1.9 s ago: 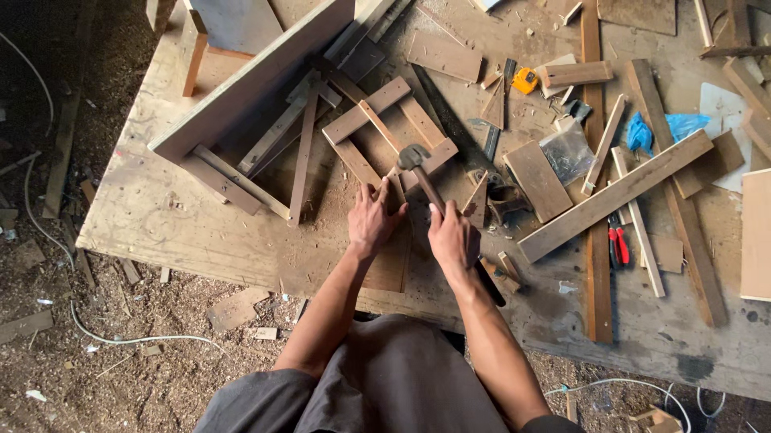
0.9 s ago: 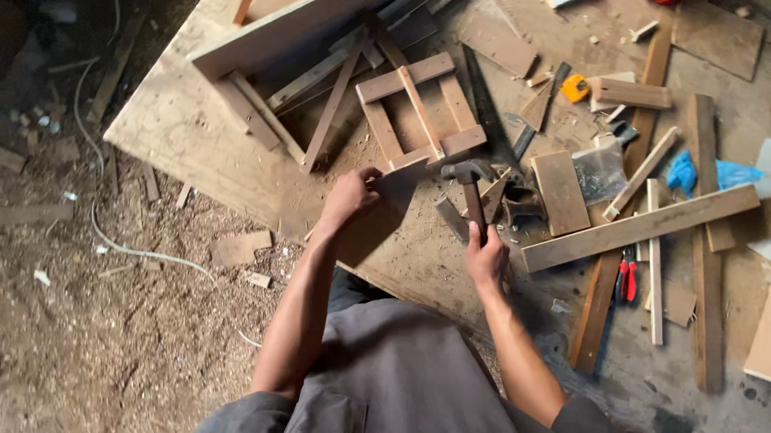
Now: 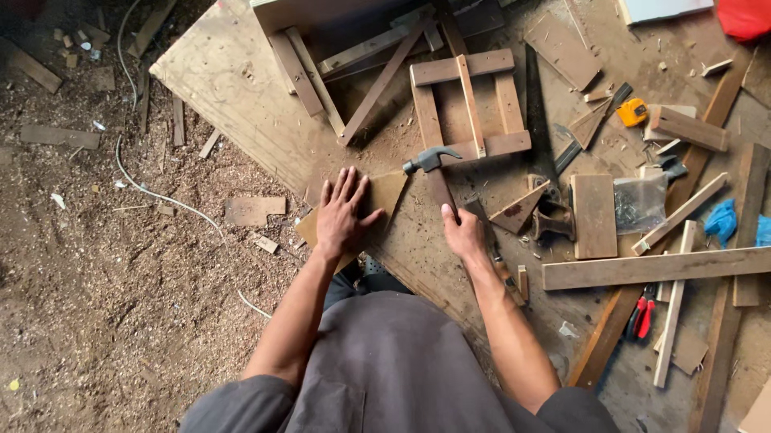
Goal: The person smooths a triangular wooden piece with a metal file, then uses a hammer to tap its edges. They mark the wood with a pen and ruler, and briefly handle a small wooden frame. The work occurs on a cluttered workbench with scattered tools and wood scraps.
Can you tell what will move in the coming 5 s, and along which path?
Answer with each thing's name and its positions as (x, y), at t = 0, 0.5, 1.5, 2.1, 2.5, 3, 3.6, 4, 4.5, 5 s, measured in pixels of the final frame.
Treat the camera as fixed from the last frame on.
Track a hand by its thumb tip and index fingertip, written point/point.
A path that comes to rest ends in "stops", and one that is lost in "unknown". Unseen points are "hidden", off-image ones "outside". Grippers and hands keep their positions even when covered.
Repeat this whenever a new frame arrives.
pointed five-sided wooden board: (355, 219) (357, 219) (355, 217) (358, 214) (381, 231) stops
claw hammer with wooden handle: (454, 219) (466, 219) (452, 221) (456, 221) (451, 231) (447, 229) (457, 193) (455, 189) (459, 196) (481, 203)
left hand: (383, 212)/(365, 175) (381, 215)/(363, 177) (382, 214)/(363, 176) (383, 208)/(358, 175) (395, 228)/(368, 194) stops
right hand: (446, 206)/(454, 222) (456, 207)/(455, 225) (437, 211)/(441, 216) (443, 214)/(446, 217) (444, 216)/(448, 230) (440, 211)/(448, 226) (423, 183)/(439, 186) (421, 184)/(438, 180) (426, 186)/(443, 192) (443, 191)/(457, 193)

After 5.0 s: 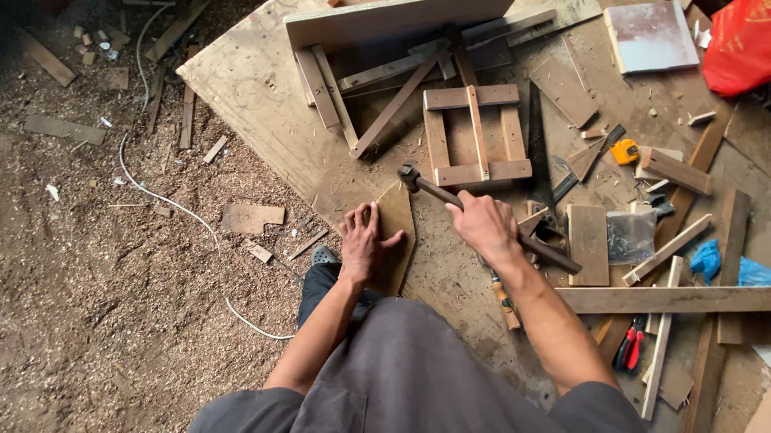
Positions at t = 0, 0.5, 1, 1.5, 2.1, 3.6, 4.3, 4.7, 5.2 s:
pointed five-sided wooden board: (387, 242) (387, 241) (387, 240) (386, 243) (388, 242) (390, 240) (389, 242) (385, 241) (361, 227)
claw hammer with wooden handle: (483, 219) (477, 226) (456, 233) (448, 235) (441, 241) (457, 235) (449, 236) (447, 240) (471, 242)
left hand: (402, 235)/(371, 204) (402, 234)/(370, 203) (402, 234)/(372, 202) (402, 235)/(372, 202) (404, 234)/(374, 202) (404, 236)/(373, 204) (408, 238)/(373, 202) (416, 258)/(373, 201) (390, 225)/(383, 219)
right hand: (449, 203)/(461, 207) (444, 210)/(455, 214) (443, 220)/(451, 224) (429, 224)/(439, 223) (431, 231)/(437, 230) (444, 220)/(449, 223) (436, 223)/(441, 222) (439, 228)/(440, 235) (462, 228)/(463, 243)

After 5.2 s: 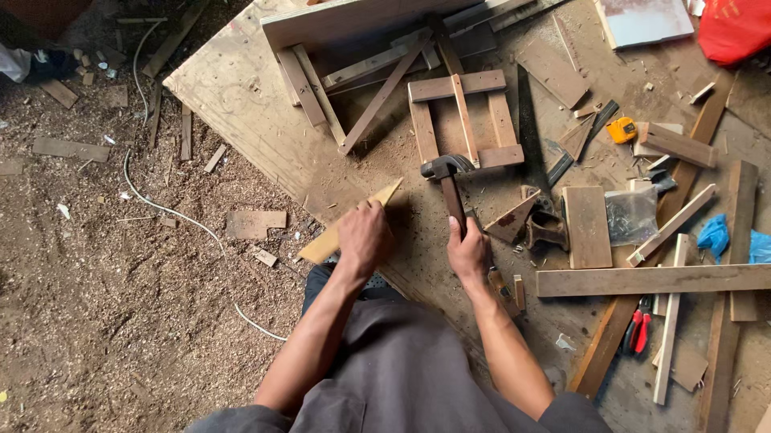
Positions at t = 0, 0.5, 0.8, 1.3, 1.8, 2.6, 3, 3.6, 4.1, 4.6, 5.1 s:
pointed five-sided wooden board: (352, 225) (346, 209) (344, 210) (348, 215) (347, 212) (342, 214) (335, 207) (363, 205) (378, 207) (375, 215) (389, 202)
claw hammer with wooden handle: (463, 231) (454, 232) (446, 235) (449, 236) (457, 223) (448, 238) (463, 249) (460, 251) (450, 255) (448, 255) (439, 258)
left hand: (380, 220)/(373, 215) (346, 183)/(349, 159) (367, 185)/(345, 162) (368, 185)/(346, 161) (367, 186)/(343, 162) (380, 200)/(363, 174) (379, 204)/(363, 187) (366, 182)/(372, 173) (365, 168)/(369, 173) (368, 174)/(370, 179) (371, 163)/(374, 163)
right hand: (453, 218)/(456, 233) (445, 221)/(446, 230) (436, 222)/(442, 226) (432, 221)/(439, 224) (439, 212)/(445, 214) (437, 227)/(445, 231) (453, 238)/(459, 243) (452, 239)/(463, 240) (441, 244)/(458, 242) (443, 243)/(452, 251) (436, 230)/(440, 244)

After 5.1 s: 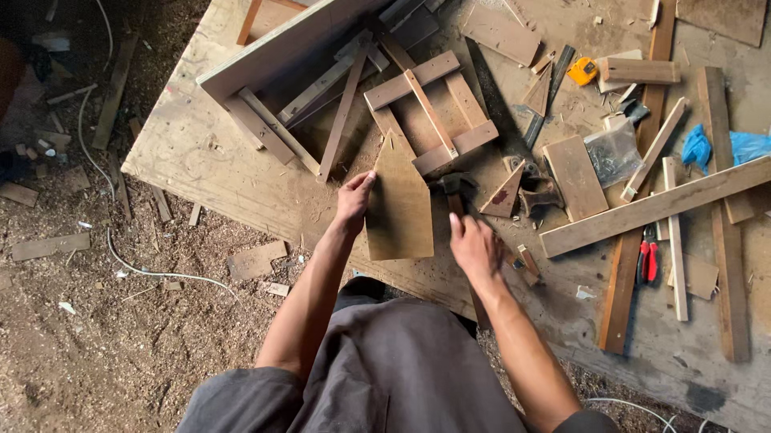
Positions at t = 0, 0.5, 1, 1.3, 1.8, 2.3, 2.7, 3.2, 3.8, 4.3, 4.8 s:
pointed five-sided wooden board: (399, 204) (391, 174) (404, 207) (402, 205) (380, 204) (383, 211) (374, 208) (386, 204) stops
claw hammer with wooden handle: (465, 244) (470, 230) stops
left hand: (373, 175)/(376, 174) (371, 181)/(389, 183) (385, 205)/(386, 201) (385, 205)/(387, 204) (361, 208)/(367, 211) (363, 224)/(350, 217) (387, 233)/(373, 219) (468, 235)/(457, 219) (541, 236)/(545, 208) (538, 227)/(536, 207) (462, 224)/(417, 194)
right hand: (455, 220)/(463, 232) (409, 218)/(411, 198) (429, 211)/(427, 207) (429, 211)/(426, 207) (423, 216)/(424, 206) (424, 223)/(429, 211) (427, 233)/(429, 220) (492, 228)/(492, 220) (565, 196)/(566, 189) (568, 181)/(574, 177) (544, 167)/(551, 165)

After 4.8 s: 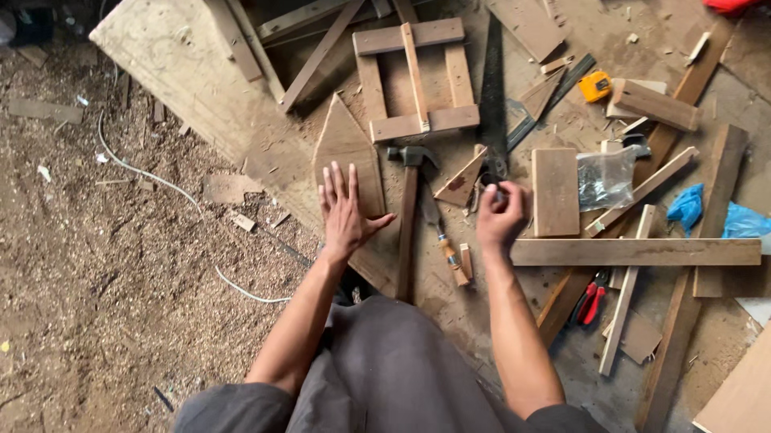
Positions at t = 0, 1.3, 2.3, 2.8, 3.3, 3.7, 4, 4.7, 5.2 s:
pointed five-sided wooden board: (346, 159) (340, 168) (331, 175) (329, 174) (329, 173) (333, 171) (335, 171) (328, 177) (328, 177)
black pen with white end: (498, 197) (372, 177) (363, 186) (367, 173) (366, 167) (371, 167) (370, 171) (519, 223) (557, 197)
left hand: (392, 214)/(353, 167) (332, 220)/(308, 182) (330, 215)/(297, 163) (311, 217)/(287, 160) (310, 217)/(285, 162) (311, 215)/(287, 160) (318, 212)/(299, 163) (530, 152)/(522, 135) (530, 153)/(515, 140)
right hand: (492, 186)/(501, 186) (373, 174)/(378, 187) (353, 172)/(356, 161) (349, 165)/(353, 163) (345, 162)/(350, 158) (349, 161)/(353, 153) (352, 162)/(353, 152) (511, 205)/(516, 196) (549, 182)/(552, 173)

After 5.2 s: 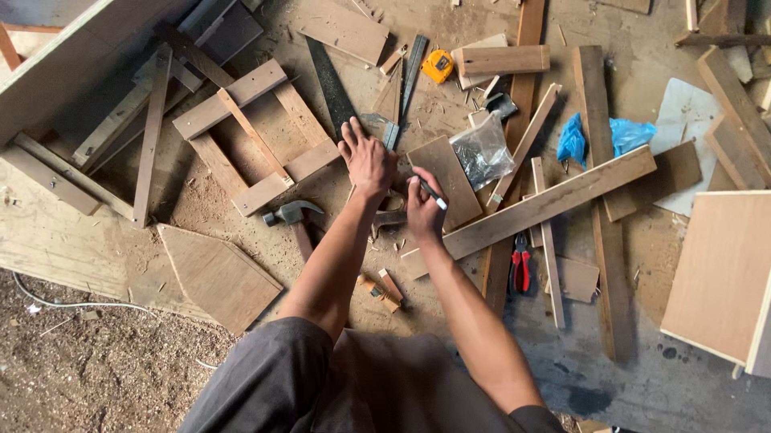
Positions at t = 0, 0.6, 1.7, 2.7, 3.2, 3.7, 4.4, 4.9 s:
black pen with white end: (429, 190) (431, 187) (268, 317) (224, 308) (223, 295) (222, 293) stops
dark metal ruler: (405, 93) (403, 108) (211, 292) (184, 290) (185, 292) (182, 293) stops
left hand: (391, 155)/(374, 147) (396, 162)/(378, 140) (257, 327)/(260, 333) (154, 334)/(148, 309) (151, 338)/(144, 313) (165, 327)/(157, 311) (157, 323)/(144, 319) (157, 322)/(143, 319)
right hand: (415, 181)/(415, 169) (417, 176)/(416, 166) (261, 310)/(248, 296) (224, 313)/(204, 289) (221, 303)/(199, 274) stops

